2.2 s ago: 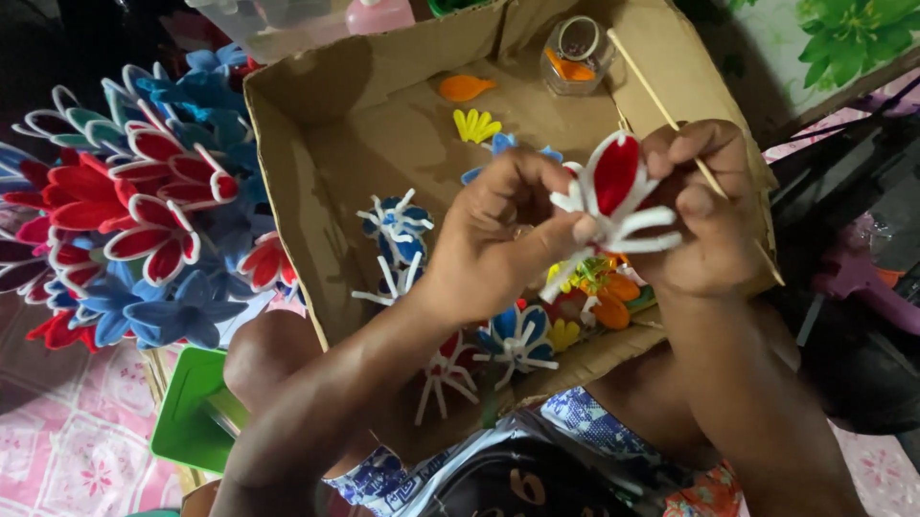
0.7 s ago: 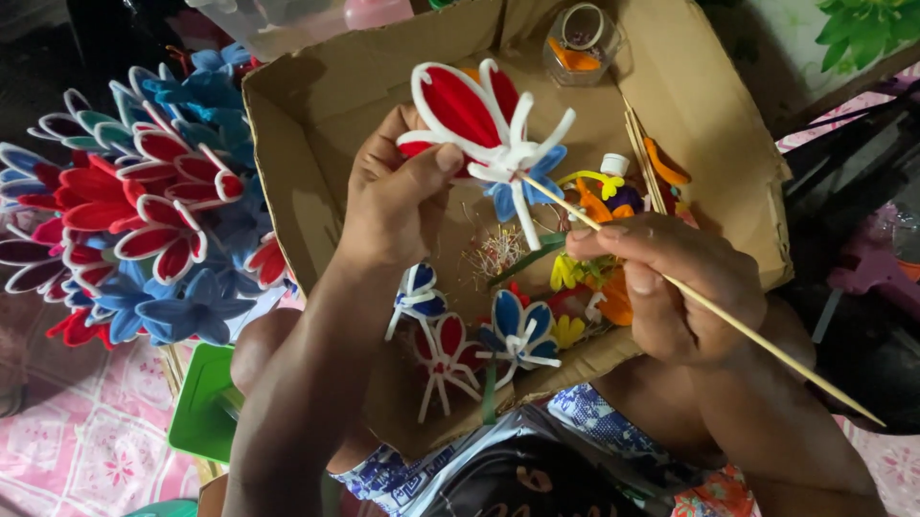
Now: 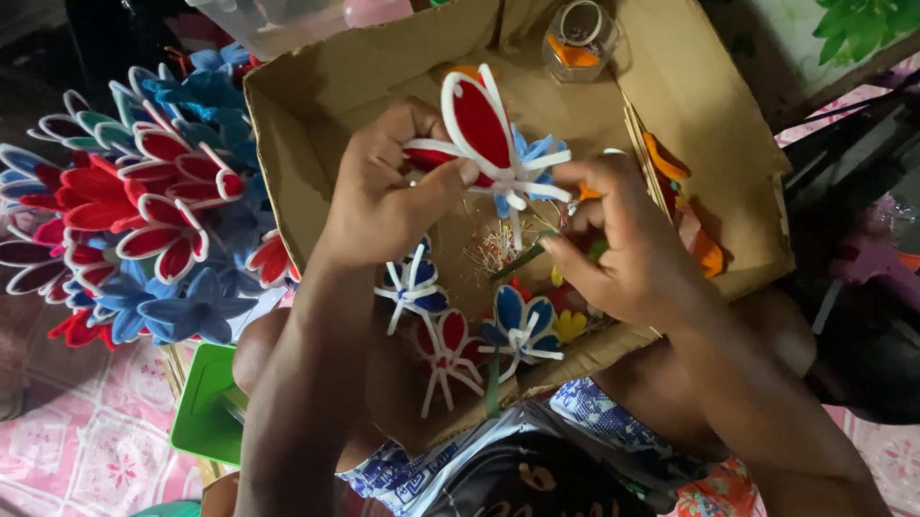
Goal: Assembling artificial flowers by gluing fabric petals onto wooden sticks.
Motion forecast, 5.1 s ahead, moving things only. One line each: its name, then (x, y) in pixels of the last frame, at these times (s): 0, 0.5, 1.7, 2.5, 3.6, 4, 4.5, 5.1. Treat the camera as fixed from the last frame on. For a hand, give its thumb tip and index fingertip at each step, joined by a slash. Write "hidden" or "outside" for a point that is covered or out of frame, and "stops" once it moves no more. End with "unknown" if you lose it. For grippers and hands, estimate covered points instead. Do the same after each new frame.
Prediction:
red and white fabric flower: (482, 141) (488, 146) (556, 94) (532, 71) (608, 287) (514, 85) (563, 76) (620, 119)
left hand: (475, 164)/(457, 155) (487, 167)/(478, 158) (562, 183)/(562, 185) (579, 164)/(588, 164) (541, 262)/(544, 237) (518, 172)/(527, 163) (524, 167)/(531, 180) (560, 203)/(561, 211)
right hand: (551, 247)/(565, 171) (529, 240)/(542, 176) (587, 173)/(577, 166) (589, 177)/(581, 172) (561, 227)/(547, 208) (536, 232)/(550, 194) (568, 191)/(564, 181) (583, 200)/(562, 211)

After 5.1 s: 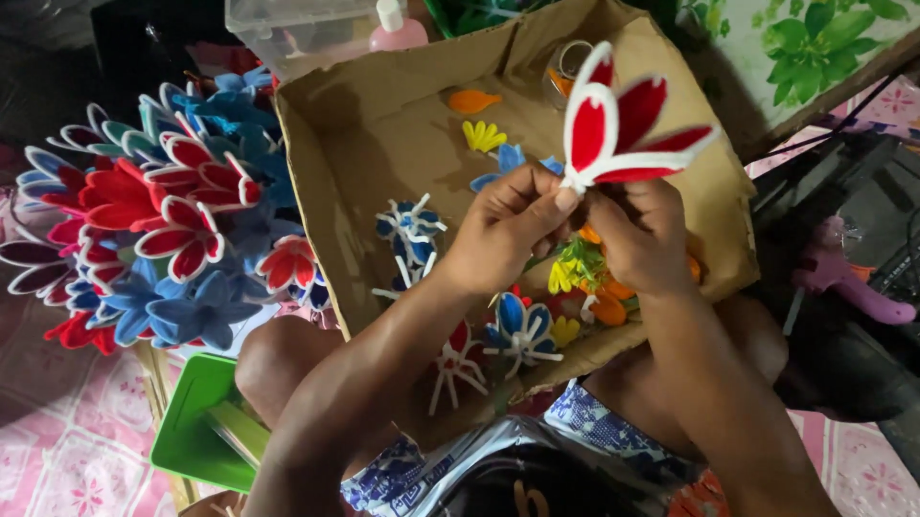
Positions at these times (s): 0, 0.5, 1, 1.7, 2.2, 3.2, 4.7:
red and white fabric flower: (621, 126) (639, 142) (648, 147) (631, 143) (623, 141) (607, 137) (561, 84)
left hand: (569, 196)/(570, 205) (571, 205)/(573, 214) (569, 206)/(575, 220) (569, 190)/(576, 187) (542, 185)/(544, 195) (530, 193)/(533, 209) (515, 164)/(526, 160)
right hand: (587, 198)/(569, 206) (601, 209)/(586, 199) (606, 214)/(600, 190) (584, 207)/(585, 176) (537, 147)/(551, 141) (559, 175)/(563, 176) (538, 158)/(546, 161)

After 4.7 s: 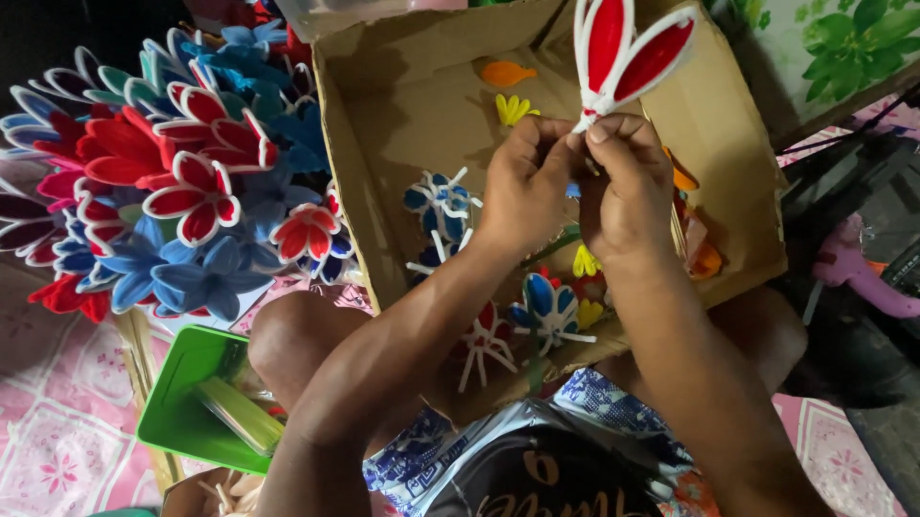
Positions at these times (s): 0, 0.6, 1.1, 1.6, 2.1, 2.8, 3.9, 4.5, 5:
red and white fabric flower: (625, 55) (622, 63) (671, 71) (695, 62) (575, 101) (576, 59) (608, 82) (647, 87) (635, 87)
wooden stick: hidden hidden (549, 234) (558, 235) (534, 191) hidden hidden hidden hidden
green floral tape strip: (558, 241) (558, 241) (558, 241) (558, 241) (547, 254) (588, 252) (574, 250) (584, 246) (582, 250)
left hand: (569, 136)/(578, 133) (571, 139)/(578, 145) (590, 141)/(579, 176) (593, 148)/(612, 176) (557, 119)/(565, 125) (544, 121)/(554, 112) (561, 142)/(559, 151) (564, 139)/(570, 137) (568, 145)/(570, 150)
right hand: (590, 132)/(596, 136) (585, 133)/(599, 135) (607, 136)/(590, 126) (616, 140)/(602, 153) (573, 229)/(593, 234) (624, 161)/(625, 160) (572, 147)/(569, 157) (588, 145)/(589, 163) (596, 150)/(594, 162)

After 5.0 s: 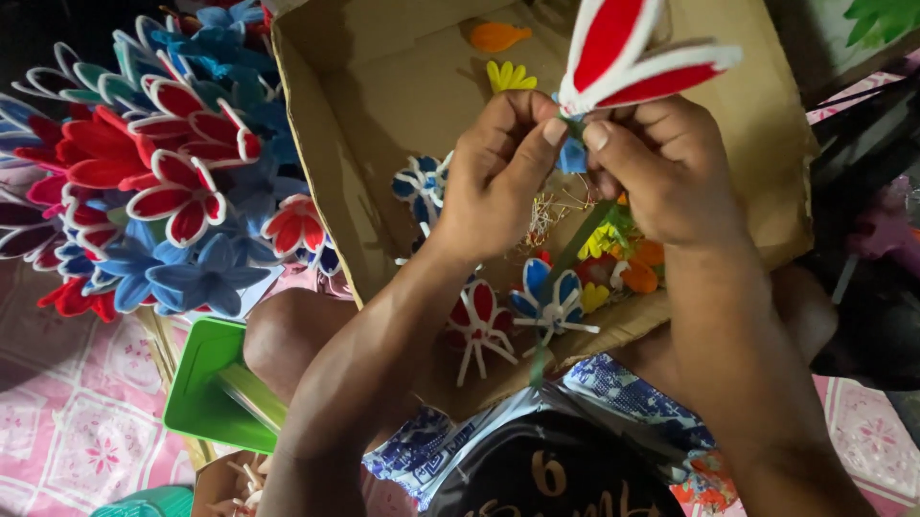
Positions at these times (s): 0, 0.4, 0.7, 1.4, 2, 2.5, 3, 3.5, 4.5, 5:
red and white fabric flower: (632, 55) (639, 65) (626, 60) (589, 45) (597, 41) (653, 62) (653, 57) (679, 58) (659, 55) (676, 51)
green floral tape strip: (578, 244) (581, 247) (597, 244) (600, 246) (593, 232) (589, 245) (587, 246) (595, 262) (600, 249) (599, 242)
left hand: (554, 130)/(558, 134) (557, 134)/(562, 146) (548, 126)/(553, 147) (546, 111)/(550, 128) (552, 122)/(553, 125) (561, 156)/(575, 181) (565, 170)/(563, 193) (567, 171)/(574, 190) (563, 152)/(563, 181) (557, 150)/(562, 166)
right hand: (590, 130)/(589, 143) (591, 124)/(583, 129) (587, 133)/(575, 125) (580, 106)/(585, 115) (578, 109)/(586, 119) (588, 138)/(590, 138) (589, 144)/(576, 135) (598, 153)/(586, 141) (585, 135)/(572, 134) (582, 135)/(572, 129)

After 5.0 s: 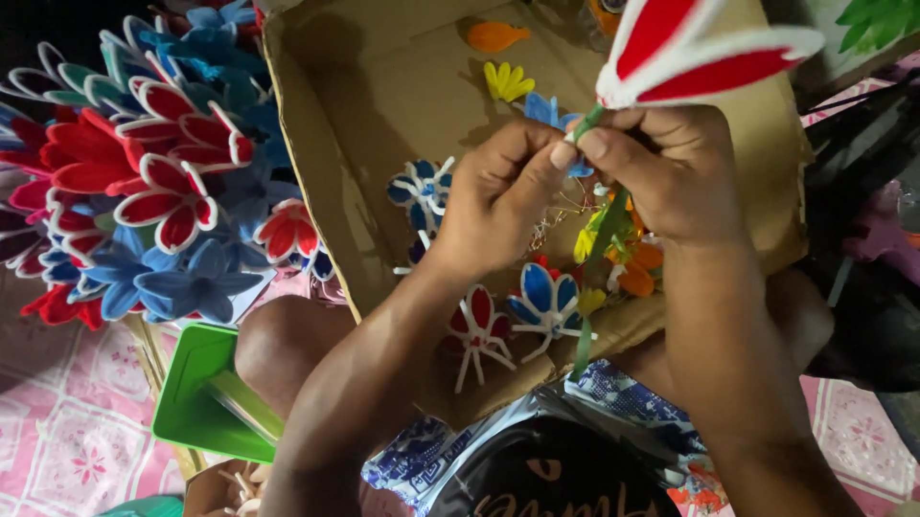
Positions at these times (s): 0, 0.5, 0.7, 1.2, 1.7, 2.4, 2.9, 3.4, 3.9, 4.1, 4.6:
red and white fabric flower: (687, 50) (636, 36) (598, 44) (570, 46) (551, 48) (505, 47) (520, 51) (479, 44) (489, 40) (526, 27) (520, 42)
wooden stick: hidden hidden hidden hidden (549, 206) (541, 200) (541, 189) (546, 184) (533, 163) (545, 156) (540, 145)
green floral tape strip: (604, 244) (610, 240) (603, 244) (584, 248) (589, 255) (591, 255) (583, 256) (589, 252) (581, 259) (574, 253) (580, 264)
left hand: (565, 151)/(569, 166) (562, 144)/(576, 183) (563, 135)/(558, 134) (546, 133)/(539, 128) (535, 131)/(551, 146) (544, 130)/(550, 149) (536, 128)/(545, 122) (537, 122)/(533, 81) (509, 99)/(520, 71) (555, 141)/(556, 131) (539, 133)/(549, 142)
right hand: (588, 135)/(578, 129) (590, 144)/(569, 129) (578, 138)/(573, 142) (549, 153)/(555, 174) (549, 165)/(553, 179) (545, 170)/(547, 179) (544, 171)/(547, 174) (535, 172)/(548, 171) (536, 183)/(536, 170) (539, 155)/(553, 160) (546, 141)/(553, 152)

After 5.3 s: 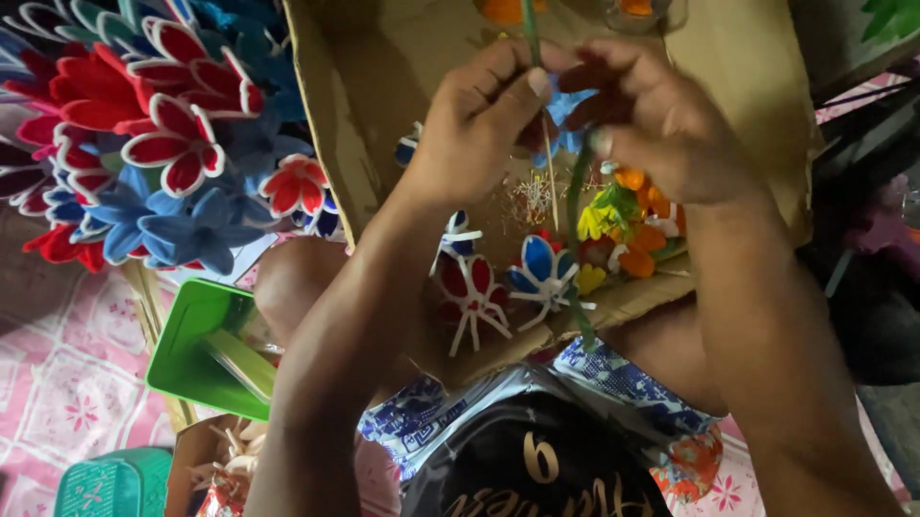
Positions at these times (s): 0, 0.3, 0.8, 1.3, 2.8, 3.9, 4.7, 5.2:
red and white fabric flower: hidden hidden hidden outside (240, 300) (192, 230) (237, 226) (273, 213)
wooden stick: (545, 115) (557, 131) (497, 115) (536, 102) (230, 357) hidden hidden hidden
green floral tape strip: (574, 215) (586, 218) (570, 317) (570, 317) hidden hidden hidden hidden
left hand: (546, 77)/(567, 72) (563, 125)/(563, 150) (499, 97)/(533, 89) (523, 126)/(549, 142) (200, 362)/(225, 338) (88, 221)/(129, 189) (111, 209)/(131, 193) (163, 233)/(165, 220)
right hand: (599, 132)/(565, 56) (584, 93)/(537, 56) (621, 102)/(565, 54) (550, 60)/(537, 60) (301, 392)/(181, 301) (230, 261)/(205, 258) (266, 261)/(246, 231) (302, 247)/(289, 222)

